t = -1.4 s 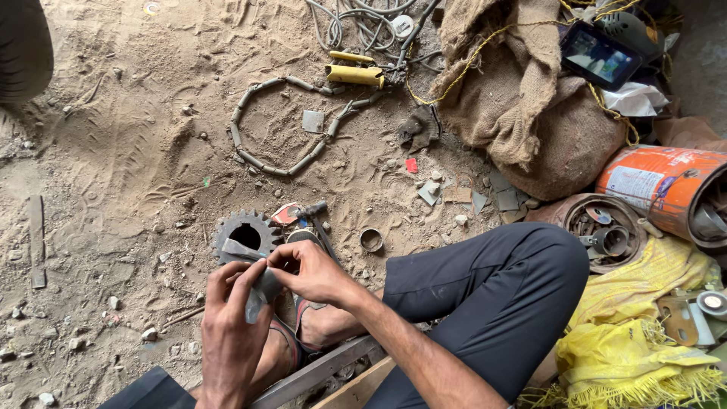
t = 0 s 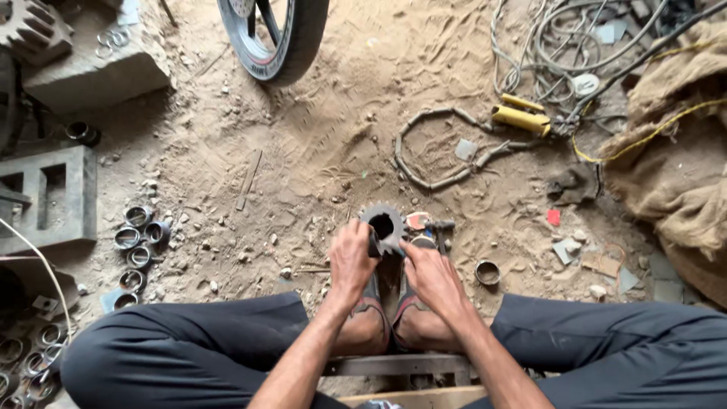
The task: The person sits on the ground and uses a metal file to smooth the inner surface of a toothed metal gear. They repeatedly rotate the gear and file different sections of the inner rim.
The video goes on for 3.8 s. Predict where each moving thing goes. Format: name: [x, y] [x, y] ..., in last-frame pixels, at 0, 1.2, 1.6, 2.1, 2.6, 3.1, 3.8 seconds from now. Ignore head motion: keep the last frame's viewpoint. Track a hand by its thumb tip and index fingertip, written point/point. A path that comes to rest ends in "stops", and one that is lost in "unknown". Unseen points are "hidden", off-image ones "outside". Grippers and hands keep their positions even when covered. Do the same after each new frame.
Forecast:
left hand: [378, 259]/[368, 232] [377, 248]/[381, 222] [381, 251]/[384, 220] [386, 254]/[387, 223] [384, 247]/[385, 219] [385, 249]/[390, 222] [388, 251]/[391, 219]

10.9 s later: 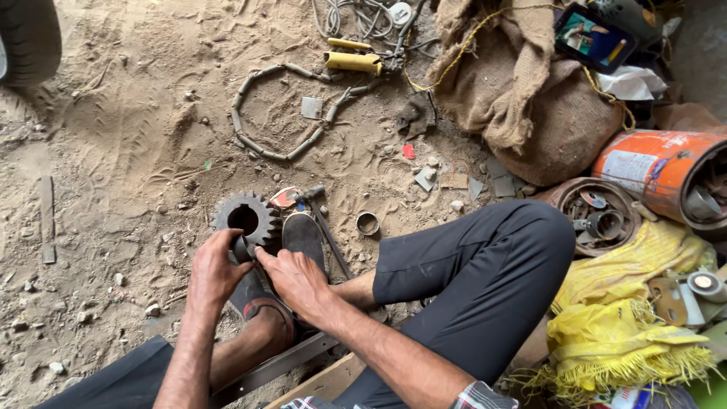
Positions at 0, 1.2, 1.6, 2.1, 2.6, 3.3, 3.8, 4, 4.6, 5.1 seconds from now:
left hand: [252, 268]/[241, 233] [237, 252]/[235, 227] [238, 256]/[234, 227] [249, 251]/[235, 226] [243, 257]/[223, 229] [257, 254]/[232, 225] [253, 261]/[231, 230] [256, 256]/[231, 226] [257, 261]/[238, 231] [254, 256]/[238, 224]
right hand: [283, 268]/[260, 245] [280, 268]/[259, 245] [268, 278]/[258, 245] [277, 255]/[273, 239] [272, 257]/[268, 238] [271, 258]/[264, 238] [270, 261]/[263, 241] [276, 258]/[265, 238] [279, 261]/[269, 240] [290, 263]/[269, 237]

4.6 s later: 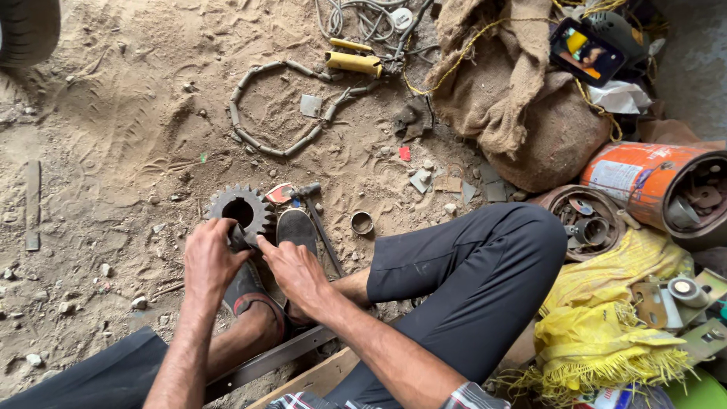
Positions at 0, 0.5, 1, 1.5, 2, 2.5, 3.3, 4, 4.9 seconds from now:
small metal ring bushing: [236, 239] [237, 235] [238, 234] [226, 235] [222, 249] [255, 257] [260, 255] [266, 250] [265, 249]
metal file with teal handle: [257, 241] [255, 237] [255, 235] [253, 230] [255, 223] [247, 218] stops
left hand: [248, 255]/[231, 224] [245, 250]/[231, 218] [246, 243]/[226, 212] [244, 244]/[219, 217] [237, 273]/[223, 226] [268, 270]/[251, 234] [272, 268]/[255, 233] [278, 270]/[259, 229] [281, 269]/[259, 233]
right hand: [270, 254]/[262, 234] [281, 257]/[261, 231] [281, 256]/[261, 229] [265, 242]/[254, 223] [272, 246]/[264, 223] [257, 246]/[261, 236] [266, 240]/[268, 232] [268, 237]/[270, 225] [271, 239]/[273, 228]

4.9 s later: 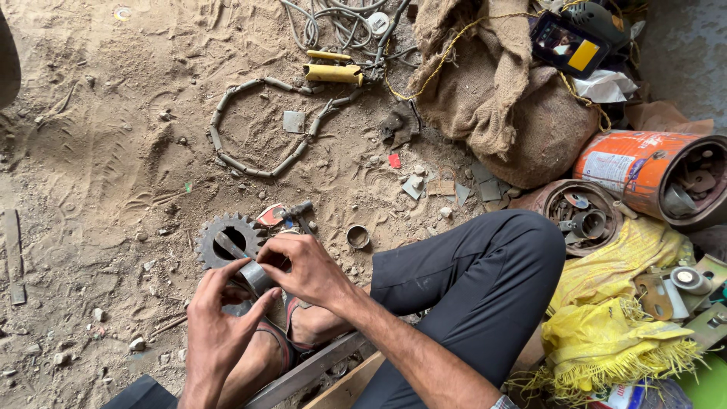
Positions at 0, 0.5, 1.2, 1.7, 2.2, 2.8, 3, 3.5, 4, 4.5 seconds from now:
small metal ring bushing: [257, 278] [258, 278] [255, 275] [261, 284] [219, 274] [253, 279] stops
left hand: [276, 297]/[249, 262] [277, 297]/[251, 261] [276, 295]/[248, 261] [279, 303]/[253, 263] [240, 286]/[206, 258] [264, 299]/[245, 258] [264, 295]/[243, 257] [264, 301]/[248, 258] stops
right hand: [262, 267]/[263, 256] [262, 267]/[261, 255] [262, 269]/[261, 257] [268, 268]/[263, 261] [271, 240]/[275, 238] [256, 267]/[256, 265] [256, 262]/[256, 264] [256, 265]/[257, 258] [258, 265]/[257, 254] [257, 270]/[249, 263]

